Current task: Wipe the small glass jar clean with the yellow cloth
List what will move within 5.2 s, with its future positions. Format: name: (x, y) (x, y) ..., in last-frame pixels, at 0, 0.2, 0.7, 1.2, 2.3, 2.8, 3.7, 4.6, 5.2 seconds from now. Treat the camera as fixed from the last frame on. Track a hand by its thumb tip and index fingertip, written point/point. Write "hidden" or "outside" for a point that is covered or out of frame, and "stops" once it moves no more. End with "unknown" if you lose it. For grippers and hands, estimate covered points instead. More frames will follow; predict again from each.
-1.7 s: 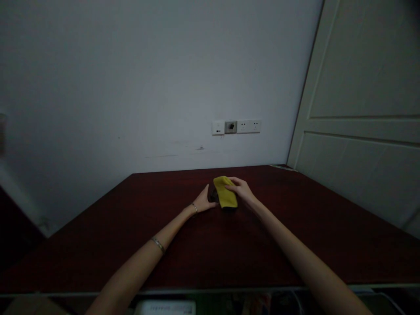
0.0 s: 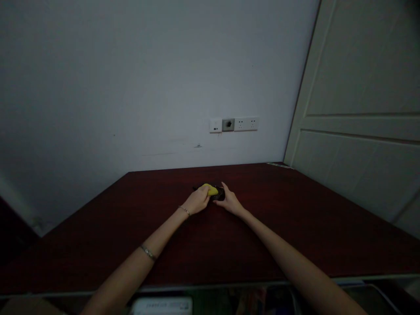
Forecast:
small glass jar: (219, 192) (220, 194) (221, 196) (219, 195) (214, 193) (216, 193) (216, 187) (209, 186) (211, 190)
yellow cloth: (210, 190) (211, 190) (221, 191) (212, 177) (237, 179) (235, 180) (236, 180) (225, 190) (223, 189)
left hand: (209, 196)/(213, 192) (214, 198)/(217, 197) (220, 194)/(221, 192) (206, 168)/(206, 167) (218, 194)/(206, 181) (223, 205)/(212, 185) (224, 195)/(213, 182) (213, 193)/(209, 184) (219, 199)/(212, 185)
right hand: (215, 202)/(221, 181) (216, 202)/(221, 181) (217, 202)/(221, 181) (220, 204)/(221, 179) (238, 175)/(239, 171) (236, 176)/(238, 173) (237, 175)/(238, 172) (224, 188)/(221, 177) (225, 196)/(217, 176)

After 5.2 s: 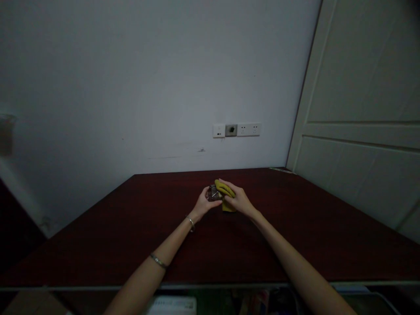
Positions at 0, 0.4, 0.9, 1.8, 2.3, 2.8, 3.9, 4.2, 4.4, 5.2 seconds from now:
yellow cloth: (226, 192) (223, 191) (224, 192) (227, 194) (226, 194) (225, 194) (222, 193) (230, 202) (230, 201) (225, 194)
left hand: (222, 202)/(215, 188) (220, 201)/(213, 186) (220, 201)/(212, 186) (224, 203)/(217, 188) (225, 203)/(217, 188) (223, 203)/(217, 188) (224, 203)/(217, 189) (227, 208)/(220, 191) stops
right hand: (228, 199)/(220, 180) (228, 200)/(218, 182) (229, 199)/(217, 183) (223, 194)/(221, 185) (222, 194)/(220, 186) (223, 193)/(220, 185) (220, 196)/(218, 188) (223, 189)/(221, 184) stops

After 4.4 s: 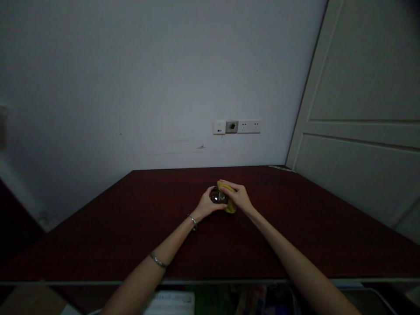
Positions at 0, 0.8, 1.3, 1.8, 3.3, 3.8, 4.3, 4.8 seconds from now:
small glass jar: (219, 195) (216, 194) (215, 191) (214, 189) (210, 191) (209, 192) (210, 192) (214, 192)
yellow cloth: (229, 198) (225, 191) (225, 193) (225, 194) (218, 187) (215, 188) (216, 186) (219, 185)
left hand: (226, 207)/(219, 188) (225, 203)/(219, 187) (223, 199)/(218, 186) (220, 195)/(218, 185) (222, 198)/(214, 186) stops
right hand: (221, 188)/(219, 183) (222, 189)/(219, 183) (223, 188)/(221, 181) (222, 188)/(221, 181) (216, 194)/(213, 185) (215, 195)/(209, 189) (214, 192)/(210, 185) (217, 190)/(214, 183)

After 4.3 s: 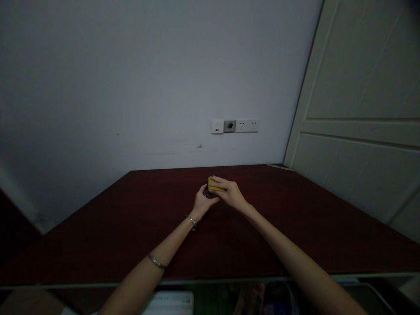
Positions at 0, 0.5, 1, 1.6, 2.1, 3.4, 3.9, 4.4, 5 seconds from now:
yellow cloth: (214, 186) (217, 184) (224, 192) (224, 193) (220, 189) (221, 193) (222, 194) (225, 196) (223, 193)
left hand: (221, 197)/(213, 185) (222, 199)/(213, 184) (222, 200)/(212, 183) (220, 196)/(214, 183) (213, 188)/(213, 183) (218, 198)/(212, 184) (220, 201)/(213, 185) stops
right hand: (212, 192)/(209, 184) (215, 189)/(212, 182) (218, 180)/(216, 176) (221, 179)/(218, 175) (216, 196)/(217, 173) (218, 188)/(216, 178) (219, 186)/(216, 180) (220, 185)/(218, 181) (218, 188)/(217, 184)

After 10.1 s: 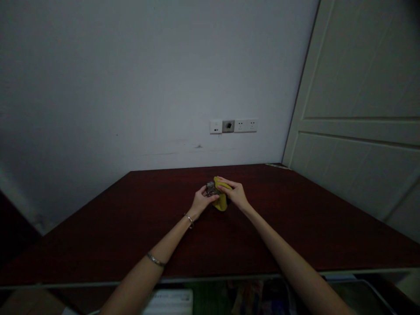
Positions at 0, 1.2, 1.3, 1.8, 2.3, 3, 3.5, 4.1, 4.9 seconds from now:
yellow cloth: (221, 193) (215, 187) (215, 187) (214, 187) (223, 195) (220, 192) stops
right hand: (218, 187)/(217, 182) (211, 194)/(208, 191) (211, 192)/(208, 189) (209, 193)/(205, 191) (218, 181)/(214, 178) (213, 201)/(214, 176) (215, 192)/(218, 177) (213, 190)/(214, 178) (215, 189)/(213, 185)

